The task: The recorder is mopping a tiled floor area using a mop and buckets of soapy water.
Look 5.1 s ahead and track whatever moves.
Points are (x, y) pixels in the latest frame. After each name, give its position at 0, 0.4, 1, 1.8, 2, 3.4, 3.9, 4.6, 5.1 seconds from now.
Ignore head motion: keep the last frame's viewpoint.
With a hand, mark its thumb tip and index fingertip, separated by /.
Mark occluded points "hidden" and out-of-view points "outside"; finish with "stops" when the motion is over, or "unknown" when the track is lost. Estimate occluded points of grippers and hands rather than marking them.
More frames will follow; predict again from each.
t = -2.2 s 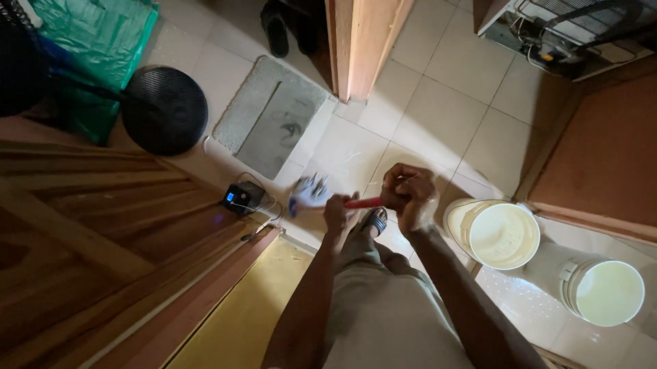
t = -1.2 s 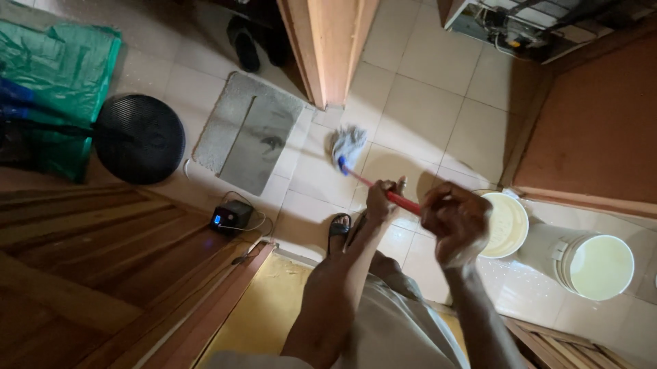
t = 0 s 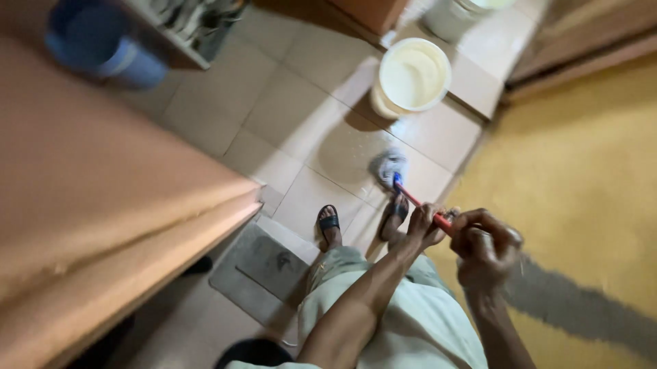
string mop with red handle: (416, 203) (415, 251) (386, 198) (416, 182) (430, 151) outside outside outside outside
left hand: (452, 217)/(443, 221) (425, 267)/(420, 266) (401, 205)/(400, 202) (429, 190)/(417, 190) (444, 155)/(427, 162) (567, 13)/outside outside outside outside
right hand: (477, 236)/(459, 228) (467, 259)/(451, 256) (436, 245)/(419, 244) (486, 194)/(470, 199) (618, 187)/(577, 206) outside outside outside outside

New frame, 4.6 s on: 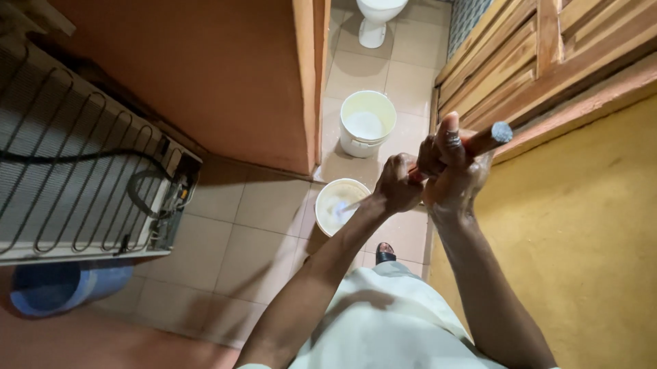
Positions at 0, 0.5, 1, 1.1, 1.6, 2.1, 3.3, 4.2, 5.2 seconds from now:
string mop with red handle: (385, 189) (359, 200) (372, 207) (376, 211) (395, 200) (388, 195) (383, 233) (388, 235) (381, 229)
left hand: (427, 172)/(424, 175) (384, 186)/(384, 181) (357, 212)/(345, 200) (351, 212)/(345, 209) (357, 212)/(352, 215) (362, 213)/(358, 216) (369, 215)/(371, 220) (357, 210)/(361, 212) (354, 207)/(359, 206)
right hand: (452, 123)/(448, 159) (374, 175)/(370, 190) (390, 183)/(388, 195) (389, 211)/(387, 211) (361, 203)/(360, 207) (364, 201)/(361, 198) (364, 218)/(365, 222) (371, 210)/(374, 213) (360, 191)/(358, 206)

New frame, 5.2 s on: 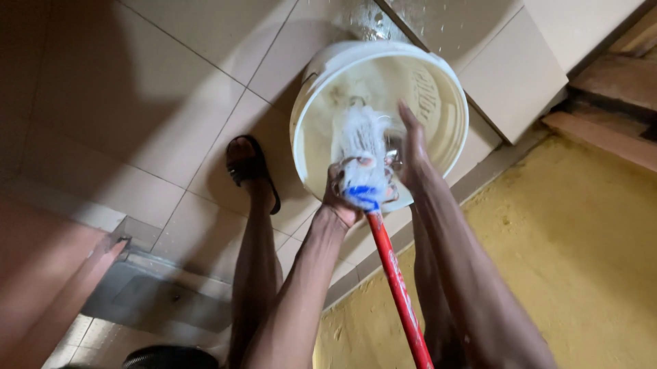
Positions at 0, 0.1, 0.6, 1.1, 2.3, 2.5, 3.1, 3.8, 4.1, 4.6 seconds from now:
string mop with red handle: (395, 277) (396, 276) (405, 275) (405, 273) (432, 277) (432, 277) (430, 271) (429, 283) (433, 287) (438, 285)
left hand: (360, 159)/(374, 157) (359, 158)/(386, 143) (354, 141)/(401, 146) (383, 161)/(392, 169) (419, 168)/(431, 171) (410, 167)/(434, 172) (418, 164)/(416, 167) (426, 160)/(422, 156) (392, 136)/(429, 143) (425, 146)/(445, 153)
right hand: (402, 103)/(372, 131) (407, 117)/(374, 152) (402, 98)/(353, 102) (370, 115)/(360, 117) (413, 106)/(409, 103) (403, 124)/(393, 122) (377, 127)/(389, 121) (384, 132)/(390, 133) (388, 120)/(360, 113) (457, 82)/(438, 109)

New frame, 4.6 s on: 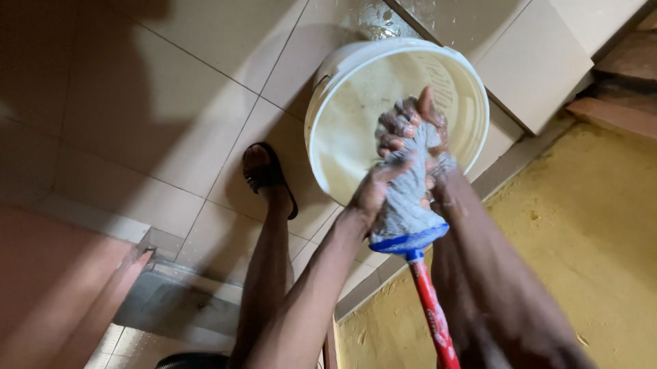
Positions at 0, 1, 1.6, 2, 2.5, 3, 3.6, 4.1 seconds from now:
string mop with red handle: (428, 297) (413, 296) (397, 300) (425, 358) outside outside outside outside
left hand: (405, 161)/(428, 165) (413, 188)/(403, 176) (399, 154)/(377, 157) (439, 157)/(416, 135) unknown
right hand: (435, 96)/(418, 123) (389, 112)/(392, 127) (423, 158)/(415, 147) (487, 343)/(433, 351) outside unknown

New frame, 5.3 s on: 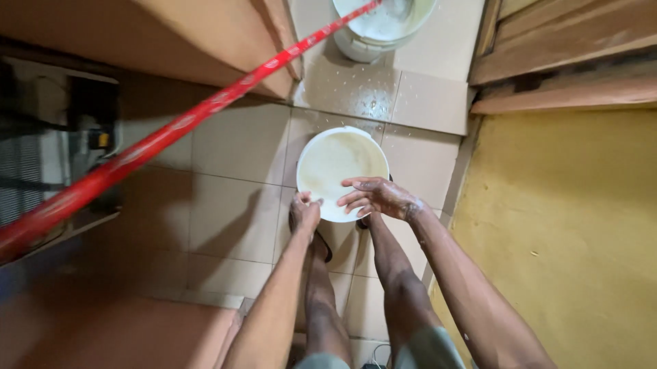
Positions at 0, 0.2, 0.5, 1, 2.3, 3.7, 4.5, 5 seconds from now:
string mop with red handle: (231, 92) (231, 92) (231, 92) (231, 92) (231, 92) (231, 92) (404, 42) outside
white plastic bucket: (343, 173) (343, 173) (367, 168) (377, 161) hidden outside stops
left hand: (321, 199)/(309, 193) (331, 177)/(315, 162) (330, 173)/(315, 161) (336, 186)/(324, 191) outside (347, 35)/(317, 34) (420, 123)/(400, 135) outside
right hand: (356, 181)/(344, 182) (369, 178)/(363, 168) (367, 199)/(355, 186) (355, 213)/(357, 219) outside outside outside unknown

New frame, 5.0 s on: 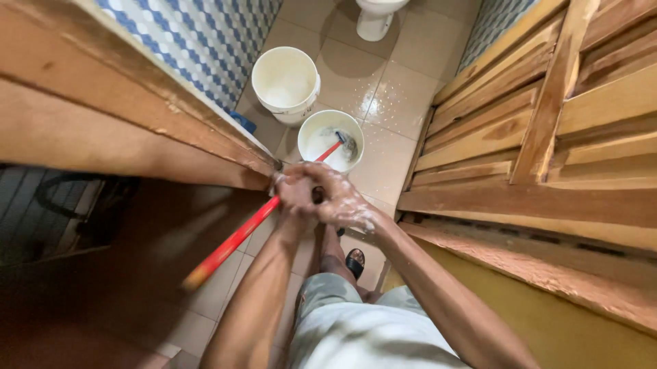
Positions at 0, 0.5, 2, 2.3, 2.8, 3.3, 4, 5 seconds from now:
string mop with red handle: (287, 190) (348, 158) (382, 238) (393, 224) (406, 219) (377, 218) stops
white plastic bucket: (331, 142) (331, 142) (331, 142) (331, 142) (331, 142) (331, 142) (357, 157) (379, 155)
left hand: (294, 199)/(289, 194) (325, 225)/(325, 222) (410, 246)/(407, 253) (422, 233)/(424, 235) (408, 240)/(409, 242) (342, 195)/(337, 192) (334, 175)/(318, 167) (370, 179)/(371, 179)
right hand: (300, 215)/(287, 175) (343, 194)/(331, 188) (445, 219)/(443, 212) (458, 226)/(454, 216) (437, 220)/(432, 215) (391, 192)/(395, 187) (373, 185)/(374, 182) (392, 167)/(395, 157)

